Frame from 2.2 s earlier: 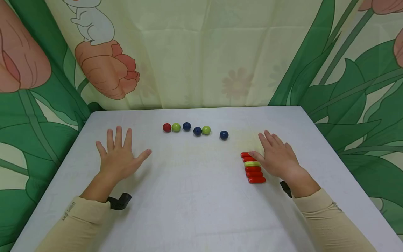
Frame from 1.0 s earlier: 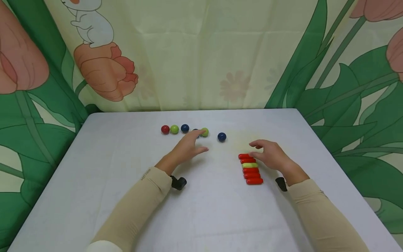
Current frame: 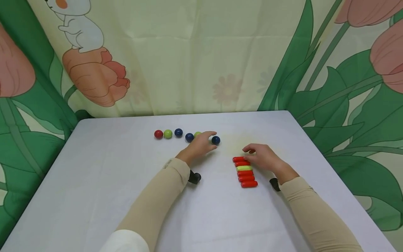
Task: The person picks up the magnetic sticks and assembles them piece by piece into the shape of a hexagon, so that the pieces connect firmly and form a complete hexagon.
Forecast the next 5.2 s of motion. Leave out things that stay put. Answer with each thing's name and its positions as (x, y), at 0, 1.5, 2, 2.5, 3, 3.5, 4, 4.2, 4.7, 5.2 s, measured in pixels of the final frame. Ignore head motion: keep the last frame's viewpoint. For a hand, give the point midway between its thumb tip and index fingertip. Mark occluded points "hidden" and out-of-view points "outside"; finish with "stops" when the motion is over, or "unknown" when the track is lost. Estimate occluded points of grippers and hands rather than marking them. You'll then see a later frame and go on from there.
dark blue magnetic ball: (216, 140) (202, 154) (192, 160) (191, 161) (183, 166) (180, 171) (178, 172) (177, 172) (173, 173) (168, 175)
red magnetic stick: (240, 159) (227, 158) (220, 160) (219, 161) (208, 163) (195, 168) (191, 169) (190, 169) (185, 172) (181, 173)
left hand: (219, 140) (207, 155) (196, 161) (194, 162) (187, 166) (183, 172) (182, 173) (181, 173) (181, 173) (177, 178)
right hand: (246, 155) (231, 158) (224, 161) (222, 163) (210, 165) (198, 170) (194, 170) (192, 170) (187, 172) (189, 172)

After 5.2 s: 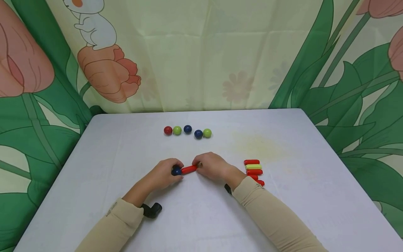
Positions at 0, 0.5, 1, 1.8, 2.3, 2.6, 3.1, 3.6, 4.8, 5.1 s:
dark blue magnetic ball: (176, 171) (174, 171) (168, 174) (166, 174) (166, 174) (165, 173) (166, 172) (168, 171) stops
red magnetic stick: (189, 169) (186, 170) (180, 171) (178, 172) (178, 172) (178, 171) (179, 169) stops
green magnetic ball: (207, 133) (207, 133) (207, 133) (207, 136) (209, 141) (208, 145) (205, 151) (200, 158) (193, 163) (193, 163)
left hand: (186, 174) (183, 174) (177, 176) (175, 177) (175, 177) (174, 176) (174, 174) (176, 173) (177, 173) (180, 172)
right hand: (197, 168) (200, 162) (211, 138) (210, 134) (211, 139) (210, 145) (205, 153) (202, 158) (192, 164) (192, 163)

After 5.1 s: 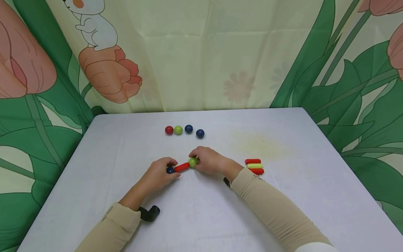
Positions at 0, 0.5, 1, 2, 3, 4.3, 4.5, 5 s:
red magnetic stick: (182, 167) (181, 167) (178, 168) hidden (176, 166) (176, 168) (176, 168) (172, 172)
green magnetic ball: (193, 162) (191, 164) (187, 164) hidden (185, 162) stops
red magnetic stick: (253, 161) (253, 161) (253, 161) (252, 160) (219, 155) (197, 161) stops
right hand: (193, 162) (198, 160) (224, 153) (254, 158) (220, 157) (197, 163) stops

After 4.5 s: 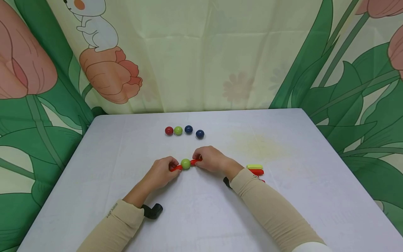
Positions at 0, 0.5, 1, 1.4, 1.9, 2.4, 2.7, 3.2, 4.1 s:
red magnetic stick: (176, 168) (172, 172) (168, 177) (164, 181) hidden hidden hidden hidden hidden
green magnetic ball: (186, 164) (185, 164) (179, 165) (178, 165) (175, 165) (174, 165) (174, 165) hidden hidden
red magnetic stick: (196, 162) (195, 162) (190, 163) (189, 164) (185, 163) stops
dark blue magnetic ball: (200, 134) (200, 134) (200, 134) (200, 134) (200, 134) (199, 134) (200, 138) (200, 145) (198, 155)
left hand: (180, 170) (189, 164) (184, 166) (186, 165) (184, 165) (182, 165) (183, 165) (185, 164) (187, 164)
right hand: (196, 163) (195, 163) (198, 162) (200, 159) (204, 138) (201, 134) (200, 137) (200, 145) (198, 155)

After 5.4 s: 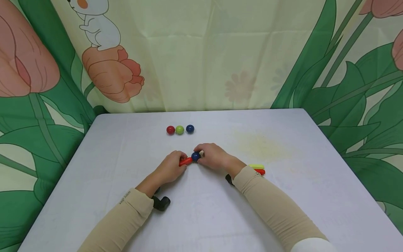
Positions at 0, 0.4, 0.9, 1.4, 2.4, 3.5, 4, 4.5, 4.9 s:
dark blue magnetic ball: hidden (154, 194) (152, 195) (151, 196) (149, 200) hidden hidden hidden hidden
yellow-green magnetic stick: (258, 167) (258, 167) (258, 167) (258, 167) (254, 165) (228, 159) (217, 159) (207, 161) (206, 161)
left hand: (188, 164) (186, 165) (183, 166) (182, 165) (183, 171) (189, 163) (191, 164) stops
right hand: (198, 156) (202, 156) (229, 154) (252, 163) (254, 165) (230, 160) (218, 161) (208, 161) (207, 162)

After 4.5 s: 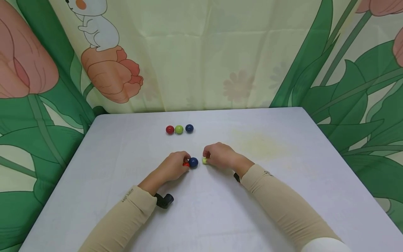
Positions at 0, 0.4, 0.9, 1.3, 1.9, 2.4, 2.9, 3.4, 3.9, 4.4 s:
dark blue magnetic ball: (193, 162) (194, 162) (193, 162) (193, 162) (186, 163) (180, 161) (179, 160) (179, 161) (178, 160) (176, 158)
yellow-green magnetic stick: (206, 160) (205, 161) (202, 160) (202, 160) (197, 160) (191, 157) (190, 157) (190, 159) (190, 160) (186, 159)
dark blue magnetic ball: (190, 128) (190, 128) (190, 128) (190, 128) (190, 128) (190, 128) (190, 128) (188, 130) (190, 133) (196, 143)
left hand: (192, 164) (192, 164) (192, 165) (191, 165) (192, 164) (186, 162) (185, 162) (185, 163) (184, 162) (180, 160)
right hand: (207, 160) (206, 162) (203, 161) (204, 159) (202, 156) (197, 141) (193, 130) (192, 130) (191, 133) (197, 143)

